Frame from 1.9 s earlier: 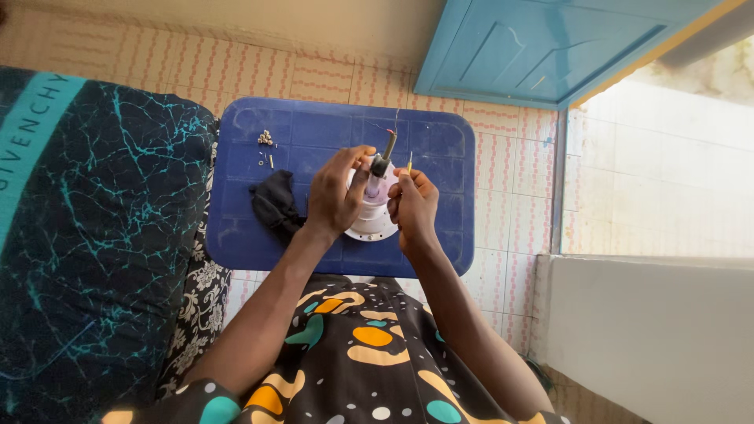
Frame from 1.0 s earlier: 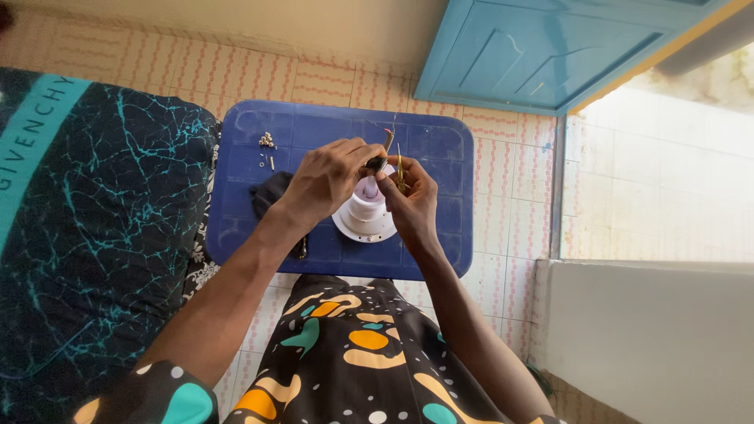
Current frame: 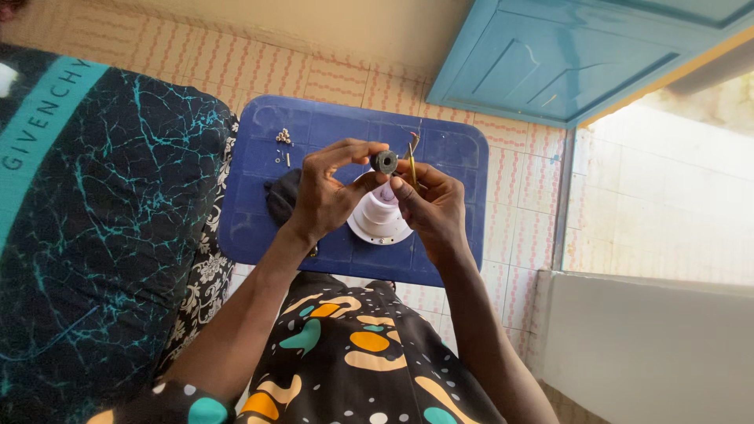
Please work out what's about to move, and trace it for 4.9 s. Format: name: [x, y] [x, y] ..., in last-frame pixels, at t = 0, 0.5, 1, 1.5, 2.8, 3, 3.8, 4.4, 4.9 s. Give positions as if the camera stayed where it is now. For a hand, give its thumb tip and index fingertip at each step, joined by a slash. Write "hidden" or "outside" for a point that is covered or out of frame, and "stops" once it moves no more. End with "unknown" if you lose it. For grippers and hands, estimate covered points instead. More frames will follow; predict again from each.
white ceiling fan motor with downrod and canopies: [382, 212] [382, 212] [382, 212] [382, 212] [382, 212] [372, 182] [387, 198] [394, 198] [396, 195]
black rubber bushing: [385, 161] [310, 162] [296, 165] [298, 169] [298, 157] stops
thin yellow screwdriver: [412, 168] [343, 162] [323, 164] [319, 171] [360, 229] [401, 235] [407, 228] [413, 221] [419, 205]
left hand: [390, 177]/[386, 147] [327, 174]/[317, 152] [290, 183]/[286, 172] [276, 181]/[280, 182] [350, 212]/[355, 198] [389, 221]/[380, 183] [398, 212]/[387, 182] [403, 218]/[393, 194] [412, 203]/[403, 182]
right hand: [395, 179]/[393, 166] [324, 170]/[324, 170] [310, 169]/[311, 170] [306, 175]/[311, 178] [352, 232]/[362, 244] [388, 237]/[392, 253] [421, 193]/[396, 212] [421, 196]/[403, 209] [418, 186]/[408, 194]

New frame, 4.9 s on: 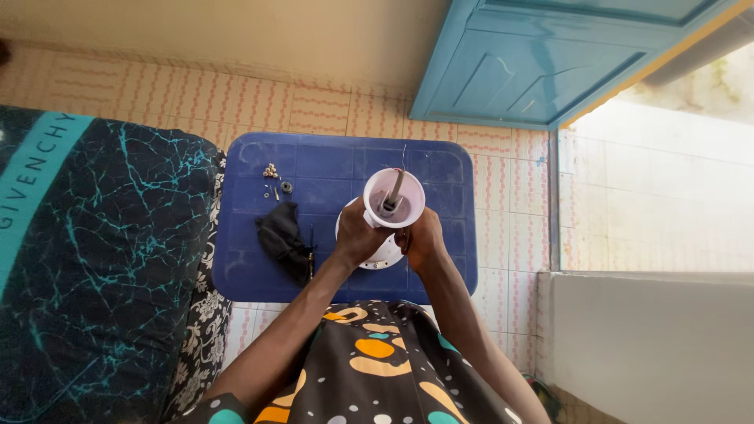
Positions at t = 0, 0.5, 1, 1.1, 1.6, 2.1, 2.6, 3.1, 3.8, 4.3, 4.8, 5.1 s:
white ceiling fan motor with downrod and canopies: [384, 221] [373, 221] [374, 221] [373, 220] [376, 221] [381, 214] [385, 210] [365, 193] [340, 206] [341, 222] [333, 223] [333, 221]
thin yellow screwdriver: [410, 222] [414, 204] [417, 203] [418, 200] [417, 204] [426, 229] [420, 249] hidden hidden hidden hidden hidden
left hand: [403, 223]/[392, 202] [383, 246]/[370, 209] [387, 241]/[371, 215] [389, 240]/[366, 217] [388, 241]/[364, 213] [397, 224]/[372, 195] [403, 217]/[385, 188] [382, 191]/[362, 166] [290, 197]/[296, 192] [287, 217]/[301, 222] [290, 226]/[300, 236] [291, 227]/[283, 242]
right hand: [407, 203]/[398, 213] [408, 199]/[395, 205] [407, 199]/[395, 208] [406, 199]/[396, 207] [408, 205]/[397, 212] [415, 228]/[409, 228] [401, 247]/[408, 249] [391, 230]/[394, 236] [391, 223]/[415, 214] [383, 221]/[406, 201] [371, 219]/[395, 198] [373, 219]/[398, 201]

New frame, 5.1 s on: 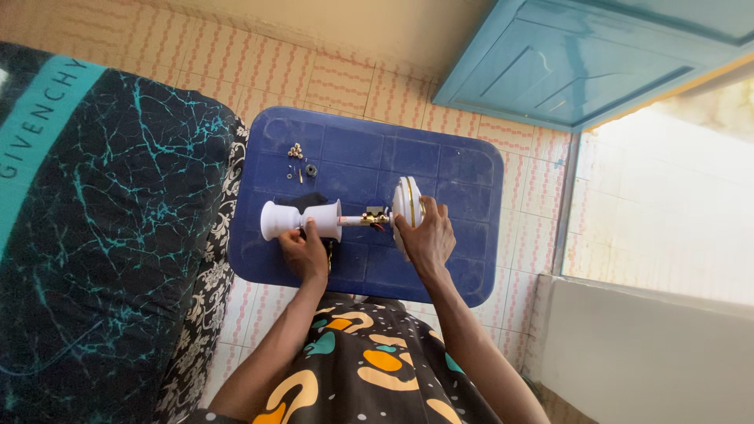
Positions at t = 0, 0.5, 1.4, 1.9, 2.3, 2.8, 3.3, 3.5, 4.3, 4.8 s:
white ceiling fan motor with downrod and canopies: [359, 220] [354, 217] [353, 220] [353, 224] [353, 225] [359, 229] [362, 227] [362, 227] [372, 231] [382, 227]
thin yellow screwdriver: hidden [430, 217] [409, 230] [413, 226] [418, 227] [423, 229] [434, 227] [434, 227] [422, 227] [415, 226]
left hand: [311, 218]/[301, 233] [356, 209]/[351, 211] [348, 224]/[346, 220] [350, 232]/[347, 219] [351, 233]/[348, 212] [358, 236]/[358, 222] [364, 234]/[369, 224] [363, 232]/[365, 227] [372, 226]/[377, 230] [381, 221]/[386, 226]
right hand: [397, 219]/[423, 202] [404, 215]/[431, 210] [376, 240]/[409, 216] [383, 231]/[412, 213] [386, 232]/[413, 214] [396, 234]/[418, 216] [411, 228]/[425, 215] [411, 228]/[426, 213] [440, 220]/[443, 230] [400, 226]/[397, 227]

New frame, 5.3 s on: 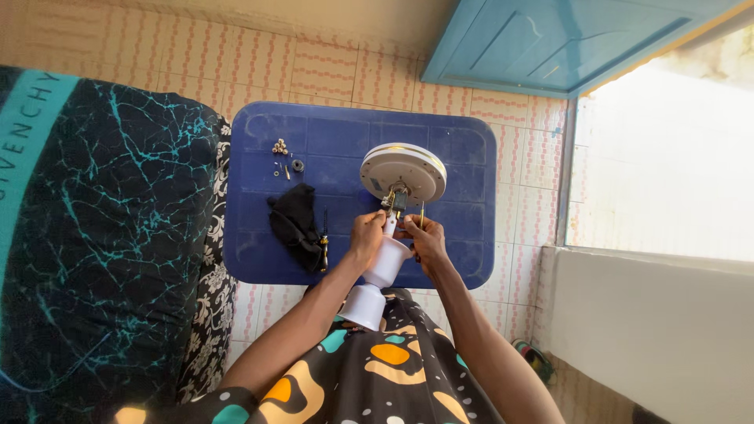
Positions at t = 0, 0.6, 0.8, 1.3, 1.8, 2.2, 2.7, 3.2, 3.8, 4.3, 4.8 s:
white ceiling fan motor with downrod and canopies: [391, 221] [398, 226] [399, 227] [407, 231] [406, 231] [404, 238] [415, 193] [412, 195] [414, 196] stops
thin yellow screwdriver: [422, 217] [427, 222] [425, 227] [419, 236] hidden hidden hidden hidden [443, 213] [448, 208] [472, 185]
left hand: [383, 212]/[394, 220] [393, 226]/[397, 220] [393, 226]/[391, 221] [398, 230]/[406, 233] [399, 230]/[391, 235] [391, 217]/[390, 214] [406, 207]/[407, 199] [402, 202]/[404, 198] [398, 200]/[400, 192] [398, 203]/[400, 196] [394, 198]/[393, 197]
right hand: [406, 217]/[402, 222] [413, 224]/[406, 228] [415, 224]/[403, 227] [425, 218]/[400, 224] [422, 216]/[403, 228] [417, 215]/[395, 226] [419, 191]/[407, 203] [420, 205]/[416, 209] [424, 208]/[421, 209] [430, 205]/[426, 208] [458, 178]/[446, 189]

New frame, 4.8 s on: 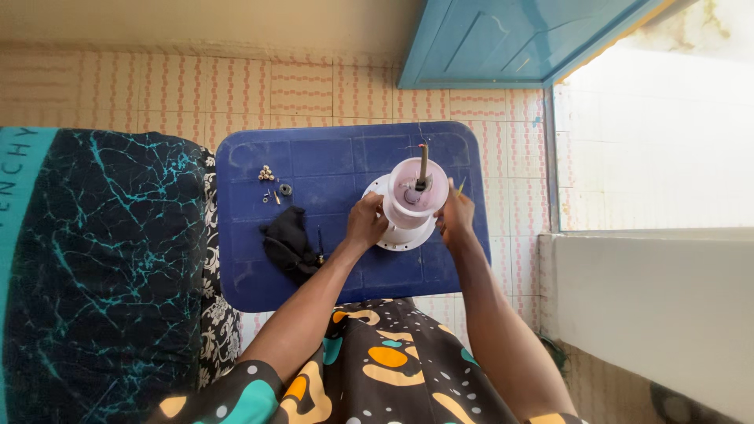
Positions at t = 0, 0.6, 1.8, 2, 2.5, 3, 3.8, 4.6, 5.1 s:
white ceiling fan motor with downrod and canopies: [410, 205] [399, 222] [392, 243] [392, 245] [400, 248] [401, 236] [376, 224] [361, 216] [363, 220]
thin yellow screwdriver: [461, 186] [428, 176] [418, 236] [416, 236] [430, 238] [436, 250] [422, 230] hidden hidden
left hand: [387, 209]/[386, 208] [392, 215]/[389, 209] [382, 230]/[381, 236] [382, 235]/[389, 240] [396, 240]/[401, 243] [410, 240]/[404, 234] [375, 235]/[367, 221] [361, 223]/[358, 212] [360, 225]/[359, 219]
right hand: [447, 182]/[437, 194] [415, 174]/[415, 202] [405, 238]/[401, 252] [402, 242]/[399, 253] [417, 243]/[407, 250] [422, 261]/[417, 252] [406, 241]/[414, 226] [399, 228]/[423, 217] [398, 238]/[423, 228]

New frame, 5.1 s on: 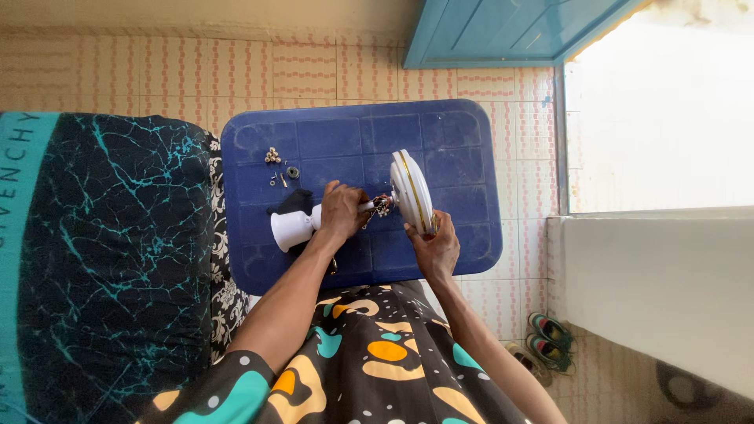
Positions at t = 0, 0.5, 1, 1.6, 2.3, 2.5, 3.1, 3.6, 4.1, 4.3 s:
left hand: [367, 212]/[366, 205] [366, 220]/[365, 200] [363, 212]/[361, 195] [360, 232]/[359, 222] [357, 222]/[354, 220] [361, 228]/[356, 224] [369, 227]/[361, 219] [369, 221]/[364, 211] [370, 219]/[367, 205] [371, 221]/[366, 200]
right hand: [406, 225]/[432, 215] [404, 228]/[431, 216] [398, 233]/[429, 215] [398, 235]/[427, 215] [400, 237]/[427, 216] stops

